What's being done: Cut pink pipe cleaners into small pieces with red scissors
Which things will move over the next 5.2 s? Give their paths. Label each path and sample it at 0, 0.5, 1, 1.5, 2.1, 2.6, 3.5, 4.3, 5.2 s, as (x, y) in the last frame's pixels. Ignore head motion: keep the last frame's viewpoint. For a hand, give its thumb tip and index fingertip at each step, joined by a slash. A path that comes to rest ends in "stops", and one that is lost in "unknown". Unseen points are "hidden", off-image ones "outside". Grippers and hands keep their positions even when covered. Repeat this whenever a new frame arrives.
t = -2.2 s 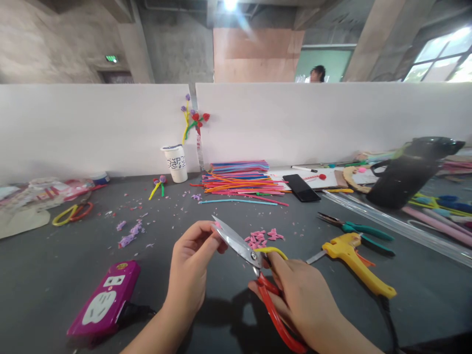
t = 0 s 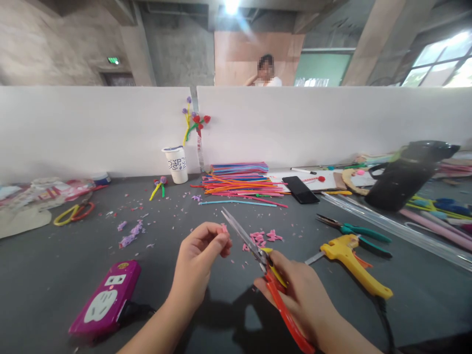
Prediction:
red-handled scissors: (265, 266) (266, 250) (261, 254) (269, 244) (264, 242) (261, 250) (260, 262) (257, 264) (269, 252)
short pink pipe cleaner piece: (224, 230) (252, 264) (254, 264) (252, 260) (252, 260) (251, 261) (229, 231) (227, 232) (256, 268)
left hand: (227, 234)/(227, 239) (248, 276)/(254, 276) (246, 274)/(255, 278) (242, 262)/(246, 271) (242, 265)/(249, 272) (242, 265)/(250, 268) (232, 234)/(232, 240) (229, 234)/(229, 240) (249, 268)/(253, 274)
right hand: (256, 275)/(268, 276) (253, 265)/(259, 269) (256, 269)/(262, 272) (260, 257)/(267, 262) (255, 259)/(259, 261) (257, 264)/(263, 266) (255, 279)/(261, 269) (253, 278)/(264, 275) (256, 263)/(262, 267)

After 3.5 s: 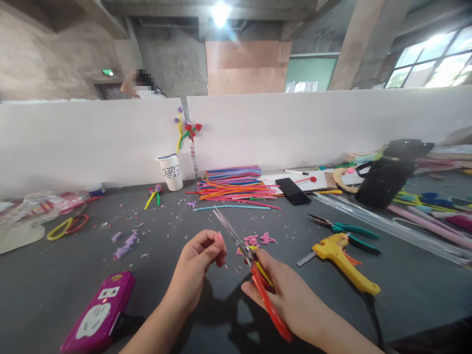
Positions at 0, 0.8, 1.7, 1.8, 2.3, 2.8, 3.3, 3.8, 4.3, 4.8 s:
red-handled scissors: (251, 265) (249, 268) (259, 255) (258, 252) (257, 259) (248, 273) (249, 273) (248, 272) (258, 250) (256, 257)
short pink pipe cleaner piece: (220, 237) (218, 238) (247, 272) (246, 270) (223, 240) (211, 236) (211, 238) (207, 234) (238, 261) (245, 272)
left hand: (222, 240)/(223, 246) (219, 240)/(220, 246) (241, 273)/(245, 278) (240, 272)/(243, 275) (226, 246)/(224, 249) (214, 240)/(213, 242) (213, 240)/(213, 241) (211, 238)/(211, 238) (237, 263)/(237, 266) (238, 280)/(246, 286)
right hand: (246, 283)/(252, 273) (245, 282)/(256, 279) (246, 268)/(253, 271) (246, 266)/(252, 269) (247, 274)/(257, 272) (244, 282)/(254, 272) (243, 281)/(254, 273) (245, 281)/(257, 276) (247, 260)/(252, 264) (249, 270)/(252, 273)

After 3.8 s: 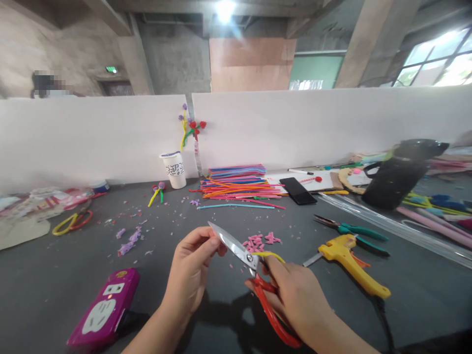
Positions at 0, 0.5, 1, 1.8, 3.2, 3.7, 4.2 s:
red-handled scissors: (254, 272) (265, 250) (262, 257) (280, 249) (263, 265) (250, 271) (255, 270)
short pink pipe cleaner piece: (214, 233) (245, 260) (252, 272) hidden (225, 234) (211, 233) (214, 234)
left hand: (218, 237)/(218, 237) (244, 263)/(244, 266) (245, 279)/(253, 286) (252, 275)/(247, 291) (227, 239)/(227, 243) (222, 242)/(224, 242) (216, 237)/(218, 237)
right hand: (252, 281)/(263, 276) (254, 260)/(259, 264) (255, 270)/(259, 273) (259, 254)/(263, 257) (250, 279)/(257, 276) (246, 281)/(258, 273) (248, 279)/(263, 269)

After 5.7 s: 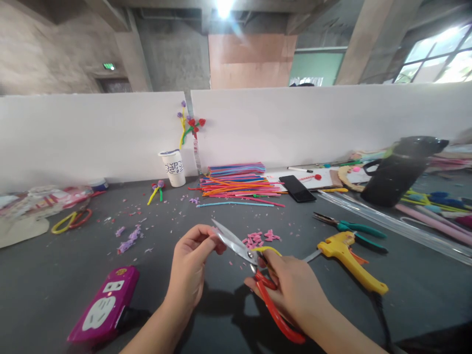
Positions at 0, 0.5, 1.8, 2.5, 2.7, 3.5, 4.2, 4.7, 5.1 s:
red-handled scissors: (255, 268) (254, 268) (253, 267) (252, 266) (268, 248) (274, 240) (269, 235) stops
short pink pipe cleaner piece: (218, 234) (208, 229) (208, 230) (207, 230) (218, 231) hidden hidden hidden hidden
short pink pipe cleaner piece: hidden hidden hidden hidden hidden hidden (222, 240) (253, 251) (254, 257)
left hand: (218, 237)/(216, 237) (213, 234)/(213, 235) (212, 236)/(211, 234) (212, 234)/(212, 235) (220, 234)/(220, 235) (210, 233)/(215, 228) (218, 240)/(220, 245) (255, 255)/(253, 259) (256, 261)/(254, 265)
right hand: (248, 279)/(263, 270) (250, 274)/(266, 266) (249, 271)/(264, 265) (252, 269)/(265, 268) (257, 250)/(267, 261) (285, 247)/(288, 246) (276, 243)/(279, 242) (257, 248)/(258, 254) (257, 254)/(258, 259)

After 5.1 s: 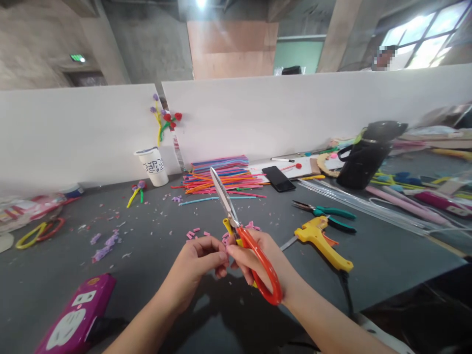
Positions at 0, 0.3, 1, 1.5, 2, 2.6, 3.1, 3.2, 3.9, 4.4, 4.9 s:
red-handled scissors: (238, 227) (235, 231) (242, 228) (235, 230) (235, 249) (235, 255) (235, 256) (238, 256) (230, 255) stops
short pink pipe cleaner piece: (226, 252) (228, 250) (227, 246) (225, 244) (197, 225) (194, 222) (195, 225) (195, 223) (190, 220) (191, 221) (195, 221)
left hand: (228, 255)/(227, 260) (227, 257)/(229, 259) (228, 252)/(225, 257) (227, 252)/(224, 253) (201, 229)/(198, 232) (196, 228)/(198, 230) (195, 230)/(197, 229) (196, 229)/(198, 230) (193, 227)/(196, 227) (192, 225)/(196, 227) (197, 229)/(199, 233)
right hand: (228, 249)/(230, 253) (229, 253)/(233, 254) (231, 247)/(234, 250) (232, 244)/(240, 248) (233, 264)/(244, 258) (233, 269)/(244, 255) (236, 271)/(244, 260) (235, 271)/(245, 258) (230, 268)/(241, 254) stops

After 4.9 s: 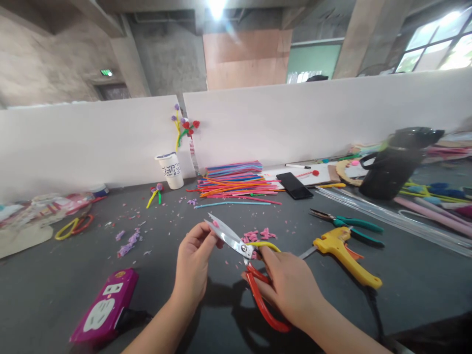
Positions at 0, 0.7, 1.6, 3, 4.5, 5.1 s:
red-handled scissors: (248, 260) (249, 261) (250, 262) (266, 250) (254, 260) (256, 256)
short pink pipe cleaner piece: (215, 224) (211, 224) hidden (243, 252) (228, 236) (250, 258)
right hand: (247, 272)/(257, 261) (248, 275)/(259, 264) (250, 276)/(263, 270) (254, 261)/(264, 269) (251, 271)/(263, 276) (259, 272)/(262, 271)

